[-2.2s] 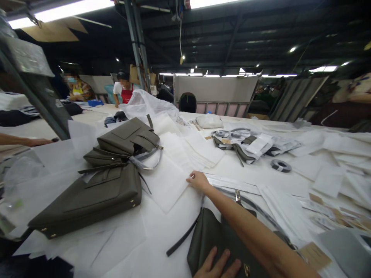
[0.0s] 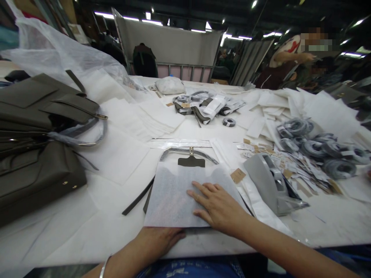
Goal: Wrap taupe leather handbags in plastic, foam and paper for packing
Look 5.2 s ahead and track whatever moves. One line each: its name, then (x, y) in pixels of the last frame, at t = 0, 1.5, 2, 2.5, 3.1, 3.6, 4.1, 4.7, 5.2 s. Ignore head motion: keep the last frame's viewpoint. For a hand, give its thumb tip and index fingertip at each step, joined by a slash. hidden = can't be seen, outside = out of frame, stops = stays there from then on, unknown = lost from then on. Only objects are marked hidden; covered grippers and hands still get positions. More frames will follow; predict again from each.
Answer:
translucent white tissue sheet: (185, 193) (195, 197) (195, 197) (194, 194) (193, 191) (193, 184) (193, 186) (195, 193) (199, 195)
left hand: (182, 234)/(191, 216) (189, 212)/(191, 194) (190, 214)/(191, 196) (190, 220)/(193, 201) (176, 198)/(188, 193) (185, 185)/(180, 170) (186, 176)/(179, 175) (192, 206)/(197, 185) (192, 212)/(198, 188)
right hand: (195, 211)/(188, 192) (201, 211)/(194, 198) (202, 212)/(194, 205) (203, 212)/(194, 200) (204, 209)/(197, 193) (202, 182)/(201, 174) (202, 178)/(204, 179) (198, 181)/(204, 179) (194, 153)/(194, 147)

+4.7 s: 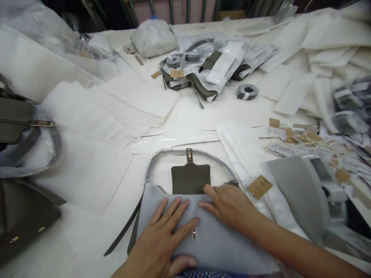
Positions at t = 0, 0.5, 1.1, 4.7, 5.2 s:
taupe leather handbag: (194, 220) (195, 224) (195, 229) (192, 214) (194, 217)
translucent white tissue sheet: (196, 230) (202, 217) (195, 218) (184, 212) (184, 212)
white rectangular foam pad: hidden hidden hidden (276, 140) (196, 245)
left hand: (193, 257)/(198, 219) (193, 259)/(201, 225) (190, 267)/(195, 232) outside/(202, 268) outside/(200, 277)
right hand: (201, 203)/(209, 197) (193, 166)/(193, 154) (205, 237)/(188, 237) (339, 165)/(311, 133) (220, 270)/(203, 231)

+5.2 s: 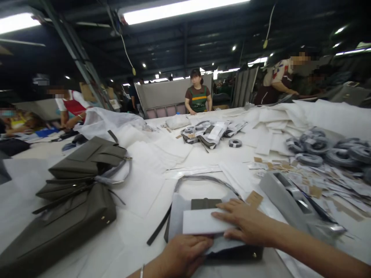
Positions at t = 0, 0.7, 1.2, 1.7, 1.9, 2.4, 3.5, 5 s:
white rectangular foam pad: (209, 221) (205, 226) (207, 228) (205, 216) (209, 198) (197, 222) (206, 230) (190, 229)
left hand: (203, 260)/(214, 246) (202, 258)/(212, 244) (205, 264)/(212, 247) (201, 261)/(213, 245) (201, 261)/(213, 246) (200, 262)/(213, 245) (200, 265)/(210, 252) (199, 248)/(199, 225)
right hand: (225, 234)/(212, 213) (222, 240)/(206, 228) (224, 245)/(208, 231) (219, 229)/(199, 209) (218, 214)/(204, 191) (209, 228)/(196, 208) (211, 254)/(198, 226) (254, 229)/(248, 215)

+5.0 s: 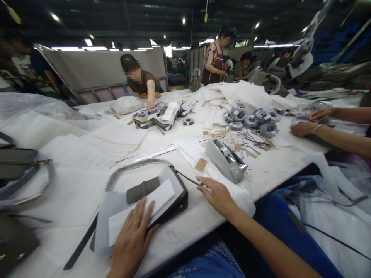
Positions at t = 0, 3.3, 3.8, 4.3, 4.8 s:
long white paper strip: hidden (263, 225) (181, 222) (149, 230) (146, 222)
right hand: (198, 187)/(194, 178) (260, 198)/(249, 198) (224, 242)/(213, 226) (172, 218)/(158, 218) (169, 218)/(152, 213)

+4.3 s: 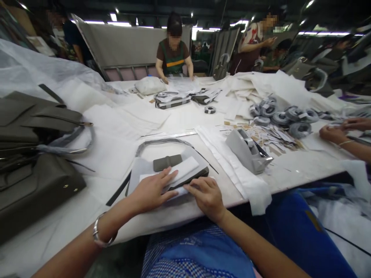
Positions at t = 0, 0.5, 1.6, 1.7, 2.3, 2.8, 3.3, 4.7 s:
white rectangular foam pad: (171, 174) (169, 176) (168, 179) (168, 178) (168, 178) (167, 178) (162, 175) (166, 175)
long white paper strip: (177, 192) (175, 185) (197, 181) (197, 181) (197, 181) (197, 181) (193, 176) hidden
left hand: (173, 192)/(176, 171) (166, 188)/(178, 175) (177, 187)/(184, 175) (177, 187)/(184, 175) (177, 187)/(184, 174) (178, 188)/(183, 174) (175, 187)/(178, 173) (169, 185)/(180, 173)
right hand: (196, 188)/(184, 186) (193, 187)/(182, 179) (231, 170)/(227, 168) (229, 168)/(226, 169) (226, 172)/(225, 176) (213, 181)/(207, 178) (206, 181)/(202, 173) unknown

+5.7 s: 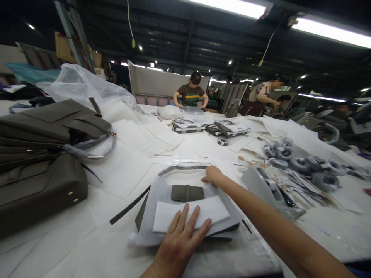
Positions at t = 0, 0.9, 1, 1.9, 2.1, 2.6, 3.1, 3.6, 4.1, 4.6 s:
long white paper strip: (212, 185) (210, 174) (213, 172) (222, 223) (225, 223) (227, 221) (224, 224) (222, 221) (223, 219) (224, 219)
left hand: (197, 232)/(210, 221) (193, 232)/(210, 223) (193, 229)/(209, 220) (193, 227)/(207, 215) (193, 229)/(205, 215) (213, 233)/(223, 218) (215, 234)/(223, 219) (215, 233)/(222, 218) (214, 234)/(222, 220) (212, 236)/(223, 221)
right hand: (199, 174)/(200, 170) (206, 167)/(206, 169) (211, 168)/(209, 170) (238, 233)/(217, 220) (234, 231)/(219, 223) (238, 236)/(226, 233) (208, 183)/(207, 174) (208, 182)/(208, 182) (206, 184)/(205, 185) (232, 207)/(224, 196)

